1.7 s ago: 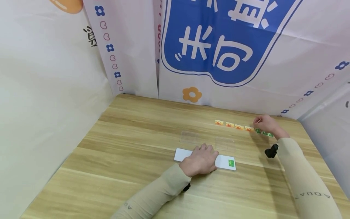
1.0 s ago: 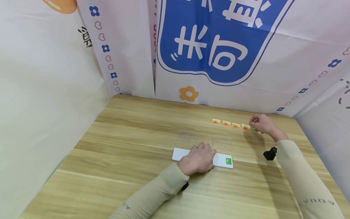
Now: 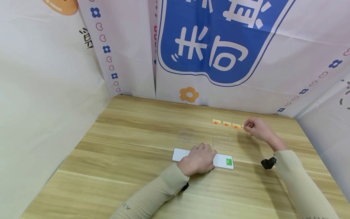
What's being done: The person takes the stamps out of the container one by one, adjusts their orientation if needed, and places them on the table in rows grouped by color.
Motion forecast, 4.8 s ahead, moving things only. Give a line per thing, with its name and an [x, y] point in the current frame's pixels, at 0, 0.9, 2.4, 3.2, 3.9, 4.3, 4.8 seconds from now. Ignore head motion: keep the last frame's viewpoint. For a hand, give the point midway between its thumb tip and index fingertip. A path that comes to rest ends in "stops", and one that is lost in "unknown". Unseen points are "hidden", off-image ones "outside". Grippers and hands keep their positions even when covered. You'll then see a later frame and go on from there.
right hand: [239, 128] [234, 133] [227, 151] [225, 158] stops

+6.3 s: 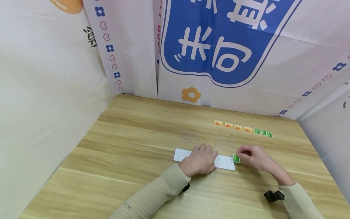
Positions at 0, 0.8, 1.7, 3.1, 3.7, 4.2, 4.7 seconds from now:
green stamp with white border: [236, 159] [243, 154] [253, 147] [262, 141] [265, 140] [269, 138] [271, 137]
right hand: [232, 155] [239, 151] [249, 143] [259, 137] [263, 136] [266, 134] [268, 133]

